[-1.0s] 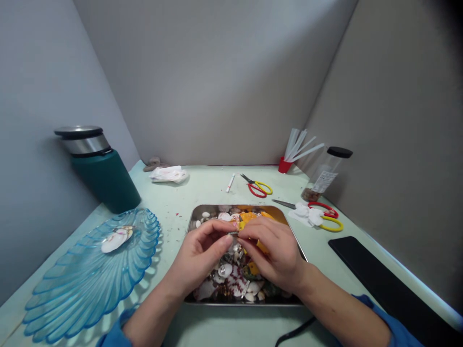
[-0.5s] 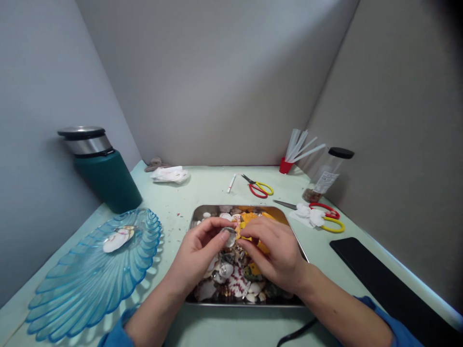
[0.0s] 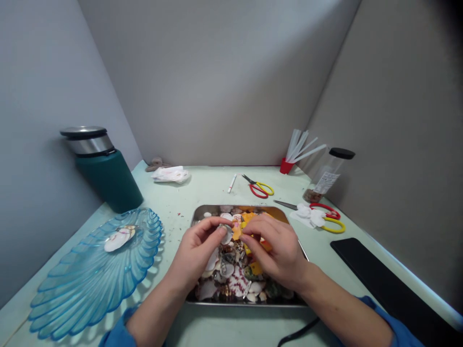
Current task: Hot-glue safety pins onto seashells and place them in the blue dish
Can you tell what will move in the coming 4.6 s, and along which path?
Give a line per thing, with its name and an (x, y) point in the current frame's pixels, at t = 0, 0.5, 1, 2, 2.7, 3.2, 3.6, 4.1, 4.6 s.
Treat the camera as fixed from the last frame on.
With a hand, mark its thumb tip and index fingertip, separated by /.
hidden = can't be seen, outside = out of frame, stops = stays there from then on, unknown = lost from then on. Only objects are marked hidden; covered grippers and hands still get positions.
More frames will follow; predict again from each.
yellow hot glue gun: (253, 248) (254, 249) (300, 193) (264, 240) (268, 235) (269, 235) (269, 235) (269, 233) (267, 238)
small white shell with safety pin: (226, 234) (220, 230) (217, 227) (218, 223) stops
left hand: (227, 228)/(231, 223) (223, 223)/(227, 219) (220, 220)/(224, 217) (226, 224)/(223, 210) (218, 218)/(222, 211) stops
right hand: (244, 237)/(243, 238) (270, 257)/(262, 244) (298, 207)/(284, 207) (254, 259)/(246, 248) (256, 254)/(247, 246) (256, 255)/(248, 248) (256, 257)/(247, 249) (256, 253)/(247, 245) (254, 258)/(246, 250)

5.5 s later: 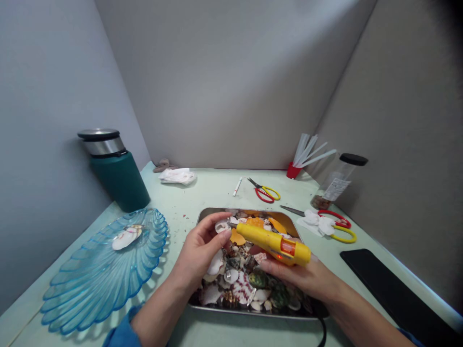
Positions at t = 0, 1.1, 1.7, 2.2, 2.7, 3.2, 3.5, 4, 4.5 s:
yellow hot glue gun: (273, 244) (274, 243) (277, 246) (275, 244) (278, 239) (275, 239) (265, 255) (259, 260) (261, 266)
left hand: (234, 230)/(232, 215) (226, 225)/(230, 215) (224, 221)/(229, 213) (227, 227)/(231, 216) (229, 230)/(233, 217) (226, 226)/(227, 213) (228, 227)/(228, 214) (232, 229)/(231, 216) (237, 237)/(233, 219)
right hand: (261, 263)/(252, 253) (260, 263)/(253, 253) (262, 266)/(253, 257) (264, 267)/(255, 259) (269, 263)/(258, 259) (261, 254)/(258, 251) (284, 264)/(262, 249) (276, 272)/(261, 248) (249, 227)/(241, 220)

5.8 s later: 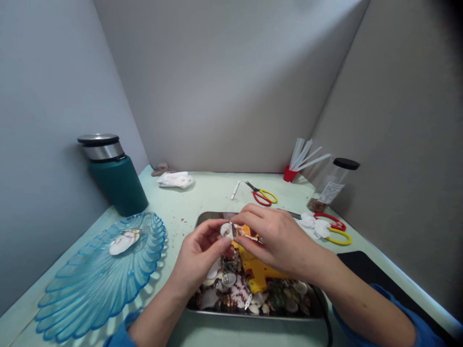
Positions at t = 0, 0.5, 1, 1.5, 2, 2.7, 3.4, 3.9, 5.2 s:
yellow hot glue gun: (258, 269) (258, 269) (258, 269) (258, 269) (258, 269) (258, 269) (258, 269) (258, 269) (261, 226)
small white shell with safety pin: (228, 231) (228, 233) (227, 230) (226, 231) (227, 231) (228, 232) (148, 241) (144, 243) (144, 243)
left hand: (231, 237)/(229, 225) (230, 238)/(228, 226) (225, 232)/(226, 222) (219, 226)/(227, 223) (226, 234)/(225, 223) (224, 233)/(226, 227) (240, 268)/(248, 252) (235, 258)/(243, 260) (218, 270)/(217, 261)
right hand: (240, 236)/(234, 227) (240, 238)/(235, 229) (241, 236)/(232, 222) (240, 235)/(230, 232) (242, 235)/(236, 225) (230, 246)/(230, 225) (146, 248)/(141, 240) (213, 223)/(211, 223) (254, 253)/(246, 236)

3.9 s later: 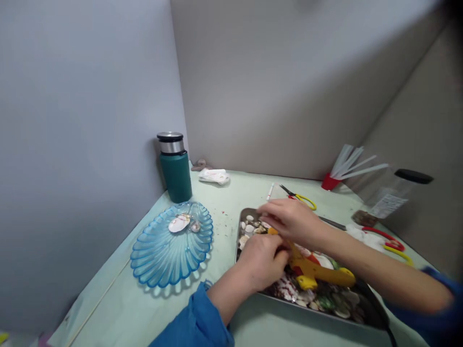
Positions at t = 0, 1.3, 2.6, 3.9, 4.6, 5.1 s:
yellow hot glue gun: (310, 271) (319, 226) (318, 247) (330, 236) (325, 233) (342, 223)
larger white scallop shell: hidden (264, 253) (280, 230) (273, 258) stops
left hand: (288, 252)/(295, 256) (266, 260)/(265, 252) (279, 226)/(273, 227) (281, 234)/(279, 239) (295, 246)/(290, 247) (284, 227)/(281, 225)
right hand: (264, 217)/(260, 217) (315, 249)/(300, 233) (316, 260)/(312, 256) (319, 248)/(311, 236) (315, 248)/(308, 237) (327, 237)/(319, 231)

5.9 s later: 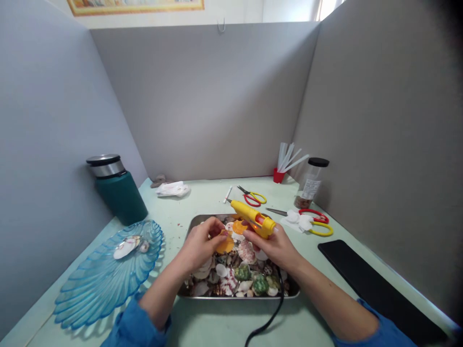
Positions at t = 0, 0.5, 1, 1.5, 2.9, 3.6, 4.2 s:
yellow hot glue gun: (254, 218) (245, 223) (246, 216) (245, 221) (250, 232) (248, 235) (249, 236)
orange scallop shell: (224, 244) (220, 244) (222, 245) (223, 245) (208, 234) (211, 238) (208, 236)
left hand: (225, 234)/(225, 233) (226, 233)/(221, 231) (226, 237)/(223, 234) (226, 235)/(226, 235) (211, 225)/(209, 227) (216, 229)/(213, 231) (212, 227)/(210, 228)
right hand: (245, 231)/(243, 226) (232, 241)/(234, 235) (231, 234)/(233, 229) (231, 236)/(233, 232) (242, 245)/(239, 244) (240, 246)/(239, 247) (239, 246)/(241, 249)

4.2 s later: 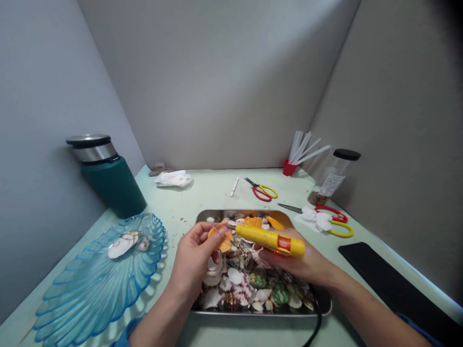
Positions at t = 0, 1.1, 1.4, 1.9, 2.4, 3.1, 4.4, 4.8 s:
right hand: (260, 253)/(261, 255) (261, 253)/(260, 255) (261, 252)/(260, 255) (261, 254)/(262, 256) (261, 253)/(262, 256) (260, 251)/(270, 258) (261, 254)/(267, 260) (262, 252)/(261, 247)

